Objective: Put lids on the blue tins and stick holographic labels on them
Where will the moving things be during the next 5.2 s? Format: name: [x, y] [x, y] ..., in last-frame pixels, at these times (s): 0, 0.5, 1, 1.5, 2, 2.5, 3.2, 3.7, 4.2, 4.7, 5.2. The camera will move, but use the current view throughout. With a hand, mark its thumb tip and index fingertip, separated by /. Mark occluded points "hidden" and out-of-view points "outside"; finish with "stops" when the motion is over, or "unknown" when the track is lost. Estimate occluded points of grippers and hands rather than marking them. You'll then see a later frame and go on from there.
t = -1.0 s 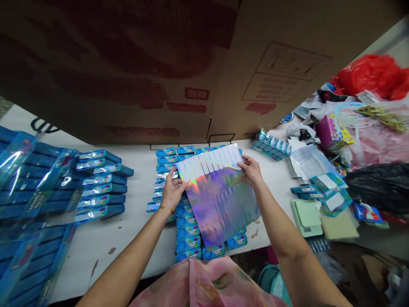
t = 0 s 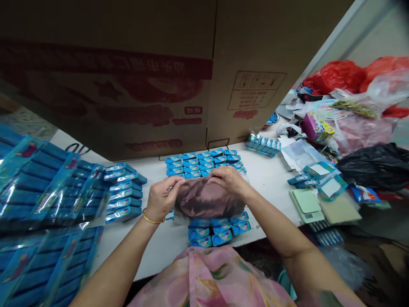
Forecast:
holographic label sheet: [208, 199] [226, 195] [224, 193] [223, 189] [213, 190] [208, 190] [208, 190] [208, 190] [210, 189] [208, 191] [195, 189]
holographic label strip: hidden hidden hidden hidden [199, 184] [178, 179] [172, 174] stops
left hand: [184, 182]/[187, 182] [192, 175]/[193, 180] [197, 177]/[196, 179] [196, 176]/[197, 180] [189, 182]/[191, 184] [168, 176]/[169, 175] [165, 173]/[160, 170] [181, 176]/[181, 175] [188, 181]/[188, 184] [188, 181]/[188, 182] [164, 172]/[171, 173]
right hand: [207, 181]/[206, 182] [240, 163]/[242, 164] [234, 164]/[235, 166] [197, 180]/[193, 178] [200, 181]/[199, 183] [182, 172]/[184, 174] [177, 169]/[178, 171] [193, 167]/[188, 164] [193, 183]/[190, 182] [195, 184]/[193, 185] [183, 168]/[185, 170]

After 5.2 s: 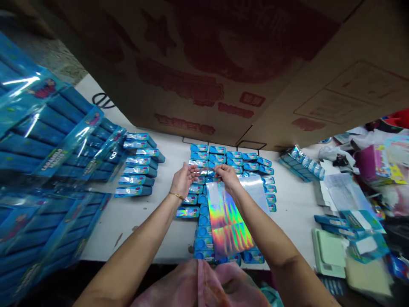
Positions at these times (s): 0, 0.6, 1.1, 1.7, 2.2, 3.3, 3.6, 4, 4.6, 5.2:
holographic label strip: [206, 172] [193, 157] [196, 157] stops
holographic label strip: hidden hidden hidden hidden hidden [200, 161] [193, 147] [195, 148] [198, 147] [187, 144]
left hand: [192, 165]/[197, 167] [188, 155]/[184, 149] [188, 155]/[187, 151] [215, 184]/[212, 184] [214, 180]/[212, 182] [196, 161]/[193, 155] [188, 148]/[184, 142] [189, 150]/[186, 145] [191, 146]/[194, 151] [205, 160]/[203, 148]
right hand: [214, 168]/[214, 169] [202, 154]/[201, 156] [204, 157]/[201, 154] [220, 186]/[216, 181] [220, 185]/[217, 179] [208, 158]/[209, 159] [202, 145]/[201, 148] [202, 145]/[201, 149] [202, 154]/[199, 147] [204, 161]/[205, 152]

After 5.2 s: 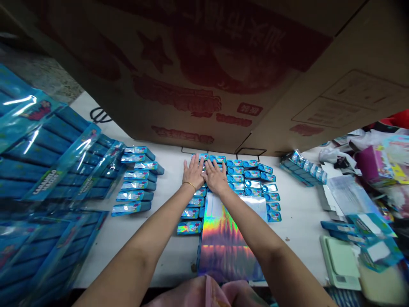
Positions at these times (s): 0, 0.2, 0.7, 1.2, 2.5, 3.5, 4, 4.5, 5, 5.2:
holographic label sheet: [233, 236] [233, 236] [233, 236] [233, 236] [233, 236] [233, 236] [233, 236] [233, 236] [255, 237] [264, 240]
first batch of blue tins: [199, 169] [196, 168] [170, 164] stops
second batch of blue tins: [192, 209] [192, 209] [190, 212] [158, 209] stops
holographic label strip: [187, 154] [183, 153] [173, 151] stops
holographic label strip: hidden hidden hidden hidden [240, 195] [213, 157] [215, 158] [219, 158] stops
left hand: [206, 170]/[204, 158] [199, 170]/[198, 158] [191, 191]/[189, 175] [167, 217]/[169, 199] [220, 183]/[227, 185] [208, 157]/[204, 153] unknown
right hand: [205, 171]/[206, 162] [193, 172]/[199, 161] [192, 225]/[196, 201] [164, 227]/[165, 209] [247, 195]/[245, 197] [223, 157]/[221, 159] [223, 160]/[219, 157] [246, 197]/[242, 191] [258, 206]/[255, 205] [267, 200]/[265, 202]

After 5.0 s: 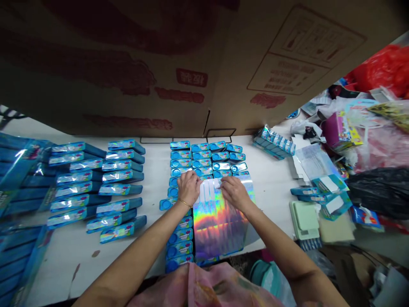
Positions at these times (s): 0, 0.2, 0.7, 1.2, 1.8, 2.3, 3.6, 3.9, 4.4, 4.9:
holographic label sheet: [221, 218] [229, 220] [224, 219] stops
holographic label strip: hidden [219, 183] [185, 171] [177, 155] [182, 154] stops
left hand: [202, 181]/[200, 182] [202, 178]/[201, 180] [178, 171]/[175, 164] [167, 154]/[162, 150] [175, 161]/[178, 156] [215, 181]/[213, 182] [167, 162]/[163, 157] [169, 163]/[166, 158] [198, 179]/[199, 173] [218, 186]/[216, 184]
right hand: [222, 188]/[220, 188] [225, 182]/[224, 184] [192, 169]/[196, 170] [183, 153]/[183, 155] [201, 159]/[195, 153] [223, 184]/[218, 179] [184, 162]/[182, 163] [186, 163]/[185, 161] [224, 171]/[218, 165] [231, 189]/[227, 185]

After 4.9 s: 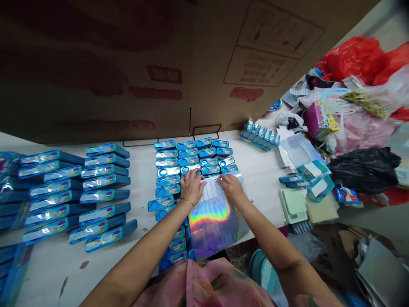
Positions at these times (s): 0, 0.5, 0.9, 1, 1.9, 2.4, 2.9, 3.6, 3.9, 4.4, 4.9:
holographic label strip: hidden hidden [206, 179] [197, 178] [164, 172] [168, 172] stops
holographic label strip: hidden hidden hidden hidden hidden hidden hidden hidden [218, 191] [162, 197] [163, 183]
left hand: [206, 182]/[204, 180] [205, 182]/[205, 180] [197, 179]/[201, 178] [186, 178]/[194, 177] [157, 173]/[153, 168] [163, 177]/[166, 171] [213, 184]/[211, 178] [214, 183]/[211, 178] [202, 181]/[207, 180] [155, 197]/[153, 189] [155, 183]/[152, 176]
right hand: [219, 183]/[215, 180] [218, 181]/[214, 177] [213, 179]/[213, 182] [207, 176]/[207, 179] [171, 170]/[172, 170] [202, 173]/[195, 167] [224, 182]/[220, 179] [228, 186]/[225, 186] [225, 189]/[225, 191] [172, 193]/[174, 195] [171, 180]/[171, 182]

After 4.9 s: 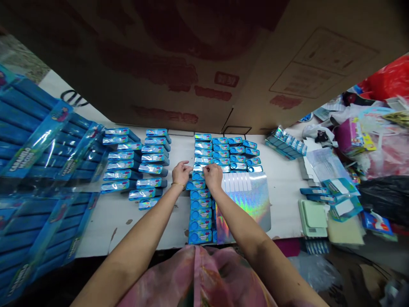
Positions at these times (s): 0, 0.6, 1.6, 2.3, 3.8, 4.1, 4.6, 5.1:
holographic label strip: hidden hidden [243, 177] [195, 175] [202, 175] stops
holographic label strip: hidden hidden hidden hidden [261, 187] [236, 184] [192, 185] [192, 185]
left hand: [192, 167]/[189, 161] [220, 171]/[220, 167] [233, 173]/[234, 172] [189, 175]/[185, 171] [245, 177]/[244, 172] [229, 183]/[227, 177] [185, 185]/[180, 180] [186, 183]/[183, 178]
right hand: [205, 167]/[204, 168] [237, 172]/[231, 166] [254, 178]/[253, 180] [205, 174]/[204, 176] [269, 186]/[265, 188] [246, 184]/[245, 187] [199, 185]/[198, 186] [200, 185]/[199, 181]

